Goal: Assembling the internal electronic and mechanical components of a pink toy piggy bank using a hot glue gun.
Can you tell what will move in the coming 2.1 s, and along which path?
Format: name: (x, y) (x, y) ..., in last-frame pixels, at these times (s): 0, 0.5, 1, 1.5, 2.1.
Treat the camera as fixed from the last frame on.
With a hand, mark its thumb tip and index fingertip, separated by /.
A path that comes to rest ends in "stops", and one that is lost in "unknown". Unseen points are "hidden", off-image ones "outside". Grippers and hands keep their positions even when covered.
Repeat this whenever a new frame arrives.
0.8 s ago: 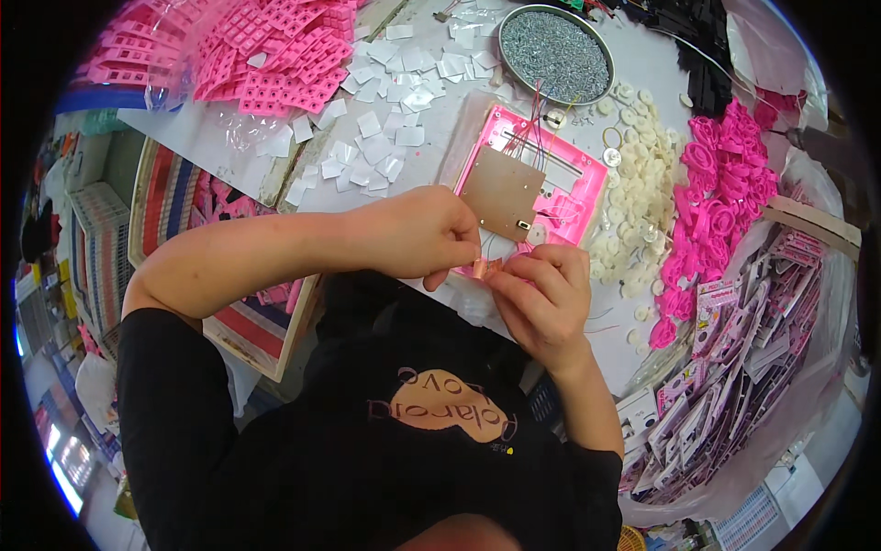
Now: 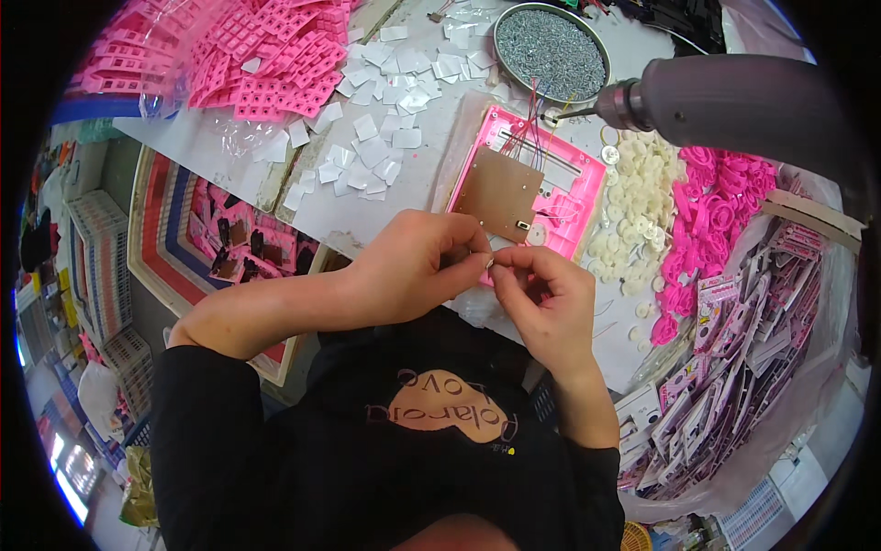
left hand: (478, 263)/(473, 265) (476, 267)/(468, 270) (475, 268)/(475, 266) (458, 246)/(458, 235) (473, 247)/(461, 231)

